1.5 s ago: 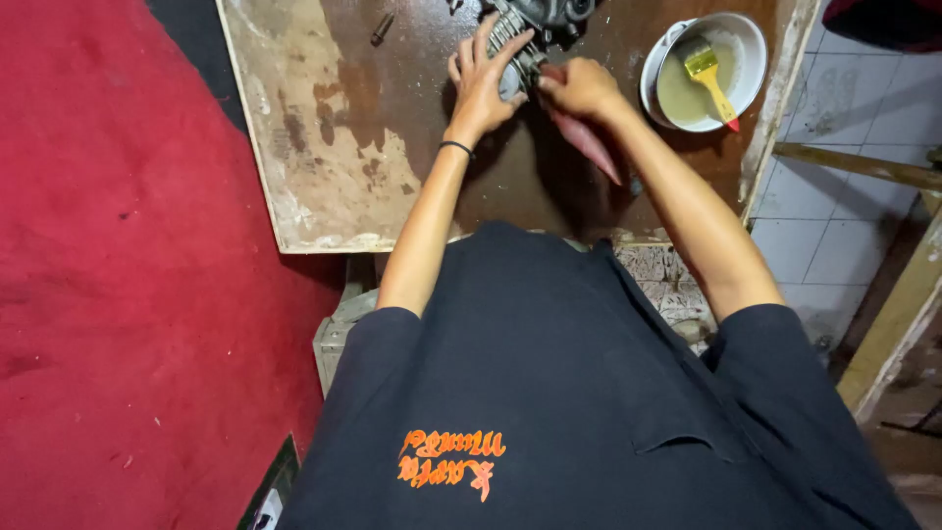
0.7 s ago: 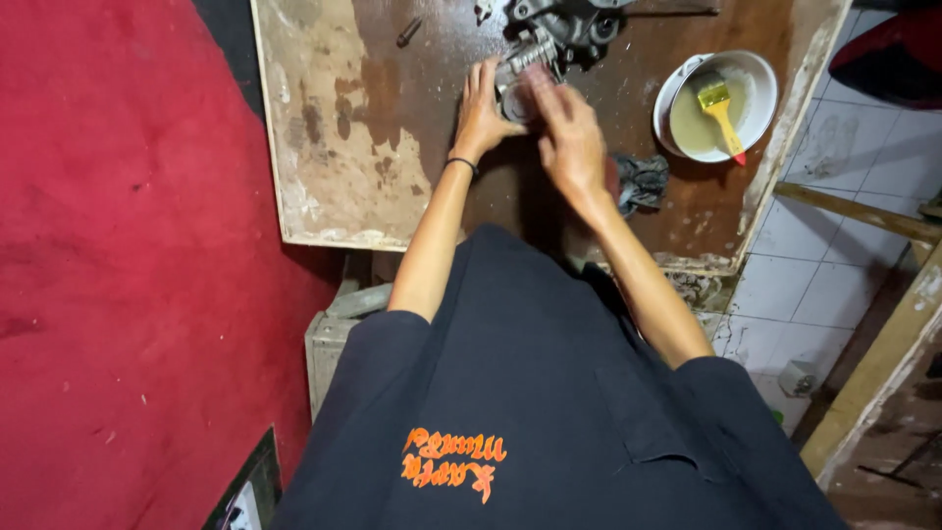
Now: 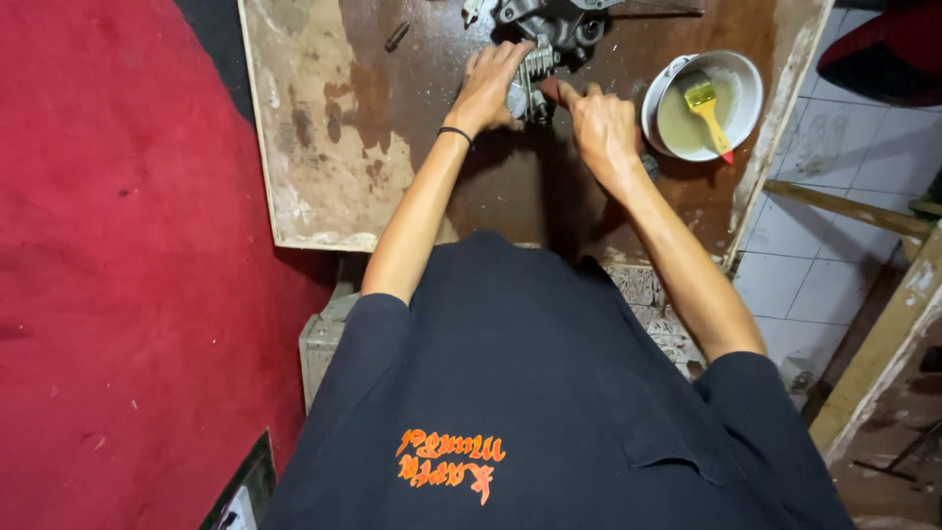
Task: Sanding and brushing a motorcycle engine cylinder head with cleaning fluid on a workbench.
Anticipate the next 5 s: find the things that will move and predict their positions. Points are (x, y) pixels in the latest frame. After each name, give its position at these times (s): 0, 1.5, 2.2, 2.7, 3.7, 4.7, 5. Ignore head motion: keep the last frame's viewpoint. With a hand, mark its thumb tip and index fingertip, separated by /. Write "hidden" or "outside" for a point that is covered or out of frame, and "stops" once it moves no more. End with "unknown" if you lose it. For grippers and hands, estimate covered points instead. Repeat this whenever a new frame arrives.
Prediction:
finned metal cylinder head: (527, 81) (523, 82) (501, 100) (498, 99) (505, 115) (510, 115) (515, 114)
reddish sandpaper strip: (561, 96) (564, 140) (529, 110) (521, 95) (541, 106) (532, 124) (550, 117)
left hand: (517, 128)/(532, 41) (520, 132)/(521, 45) (499, 138)/(473, 92) (488, 140)/(473, 86) (463, 147)/(493, 89) (467, 116)/(504, 86) (476, 111)/(510, 80)
right hand: (584, 96)/(560, 76) (560, 106)/(555, 61) (550, 145)/(538, 102) (546, 124)/(529, 82) (556, 112)/(536, 96) (549, 124)/(543, 118) (563, 128)/(554, 118)

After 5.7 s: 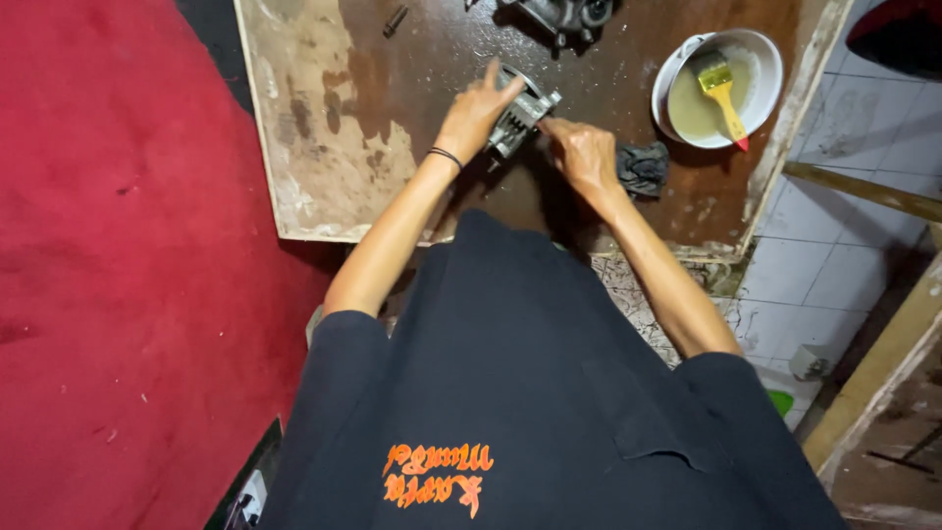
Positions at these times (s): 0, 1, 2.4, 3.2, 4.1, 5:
finned metal cylinder head: (517, 112) (510, 113) (515, 114) (506, 69) (508, 59) (509, 54)
reddish sandpaper strip: (548, 128) (551, 125) (547, 126) (567, 128) (525, 112) (523, 96)
left hand: (481, 106)/(521, 76) (472, 107)/(507, 80) (483, 110)/(518, 79) (458, 95)/(494, 54) (523, 97)/(464, 22) (519, 100)/(467, 23)
right hand: (563, 143)/(546, 127) (557, 134)/(542, 120) (557, 140)/(550, 135) (550, 118)/(562, 74) (519, 120)/(539, 89) (520, 97)/(536, 86)

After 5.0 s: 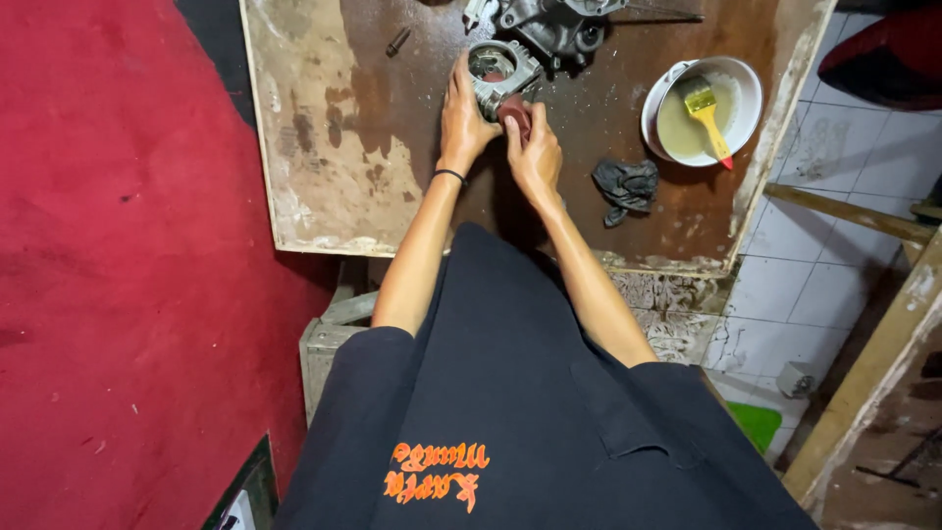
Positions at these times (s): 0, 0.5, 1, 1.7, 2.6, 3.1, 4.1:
finned metal cylinder head: (500, 78) (499, 82) (502, 83) (505, 102) (498, 151) (479, 147) (473, 145)
reddish sandpaper strip: (514, 118) (517, 124) (541, 129) (554, 149) (551, 151) (532, 175) (512, 157)
left hand: (509, 122)/(461, 48) (504, 131)/(460, 47) (504, 132)/(466, 46) (507, 159)/(477, 69) (492, 154)/(492, 112) (475, 165)/(438, 103) (454, 142)/(446, 141)
right hand: (511, 119)/(525, 109) (517, 128)/(532, 110) (547, 129)/(557, 101) (560, 157)/(566, 128) (553, 122)/(555, 103) (527, 154)/(529, 130) (522, 176)/(518, 152)

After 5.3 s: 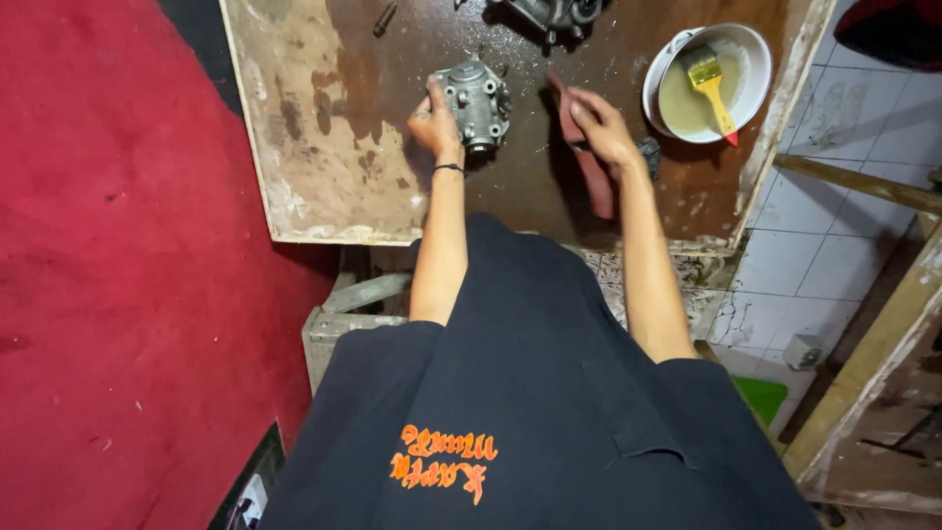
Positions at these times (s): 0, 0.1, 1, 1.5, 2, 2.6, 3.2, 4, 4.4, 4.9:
finned metal cylinder head: (473, 106) (473, 105) (500, 116) (506, 96) (513, 99) (482, 103) (478, 105) (479, 94) (490, 100) (489, 101)
reddish sandpaper strip: (581, 147) (567, 131) (567, 174) (580, 169) (561, 129) (534, 143) (521, 128) (512, 120) (526, 132) (524, 144)
left hand: (433, 77)/(443, 88) (432, 75)/(446, 88) (522, 81)/(441, 62) (525, 109)/(462, 53) (530, 120)/(480, 66) (476, 113)/(442, 83) (478, 115)/(439, 60) (480, 105)/(453, 45) (485, 106)/(444, 56) (488, 117)/(444, 62)
right hand: (564, 114)/(562, 97) (557, 93)/(557, 73) (568, 138)/(559, 132) (590, 131)/(579, 126) (573, 99)/(580, 76) (532, 134)/(542, 100) (529, 106)/(535, 72) (517, 121)/(524, 85) (528, 115)/(542, 82) (528, 137)/(532, 104)

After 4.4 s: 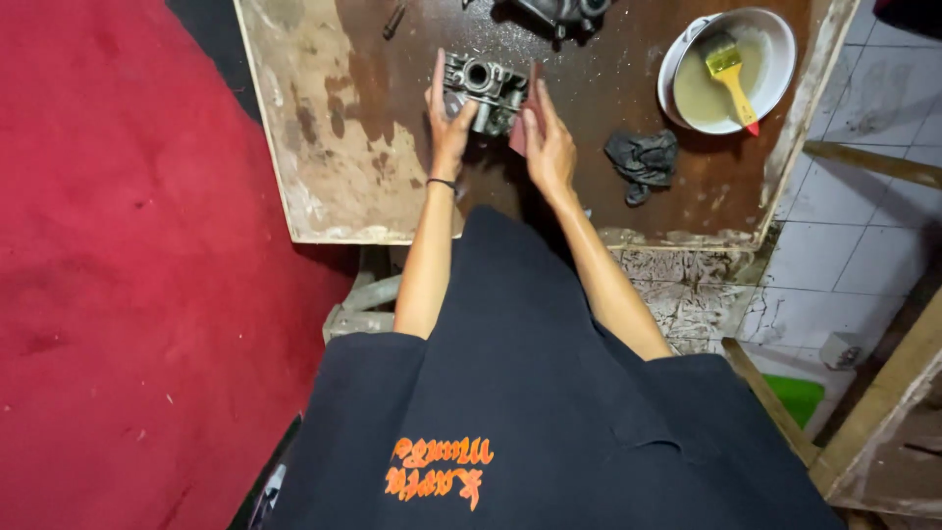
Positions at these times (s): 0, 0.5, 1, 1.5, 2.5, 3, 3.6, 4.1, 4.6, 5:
reddish sandpaper strip: (521, 127) (518, 138) (522, 91) (541, 91) (534, 95) (494, 80) (484, 103) (492, 74) (476, 99) (493, 59)
left hand: (480, 101)/(437, 53) (482, 113)/(437, 59) (516, 124)/(455, 58) (513, 124)/(447, 64) (519, 129)/(453, 67) (485, 109)/(460, 80) (484, 111)/(466, 82) (492, 106)/(464, 80) (509, 113)/(460, 79) (486, 108)/(468, 80)
right hand: (522, 109)/(535, 76) (521, 131)/(525, 98) (514, 119)/(523, 81) (532, 112)/(538, 79) (529, 125)/(533, 94) (488, 102)/(491, 79) (481, 126)/(480, 108) (483, 95)/(490, 85) (474, 127)/(477, 113) (472, 55)/(493, 37)

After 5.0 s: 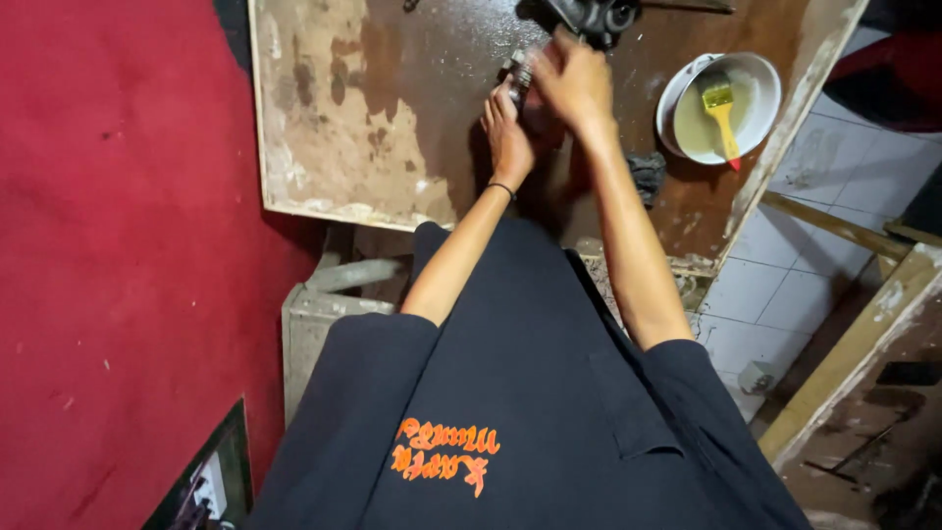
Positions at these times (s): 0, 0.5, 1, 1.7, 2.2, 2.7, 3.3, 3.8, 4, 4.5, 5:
finned metal cylinder head: (525, 82) (528, 100) (516, 94) (523, 99) (526, 95) (519, 101) (488, 94) (481, 92) (479, 99) (488, 97) (488, 97)
reddish sandpaper strip: (548, 62) (586, 77) (595, 162) (545, 109) (528, 139) (529, 135) (595, 166) (565, 167) (556, 169) (484, 69) (289, 99)
left hand: (521, 110)/(508, 80) (545, 130)/(506, 76) (493, 127)/(493, 46) (515, 62)/(496, 53) (511, 61)/(493, 52) (491, 59)/(488, 53) (443, 54)/(424, 56) (444, 55)/(436, 73) (439, 64)/(409, 56) (503, 155)/(484, 126) (377, 117)/(314, 103)
right hand: (530, 54)/(549, 41) (573, 87)/(589, 22) (590, 116)/(594, 95) (543, 122)/(551, 97) (524, 147)/(525, 126) (532, 127)/(541, 114) (610, 141)/(633, 118) (572, 170)/(592, 152) (558, 184)/(566, 174) (513, 103)/(510, 68) (722, 169)/(736, 168)

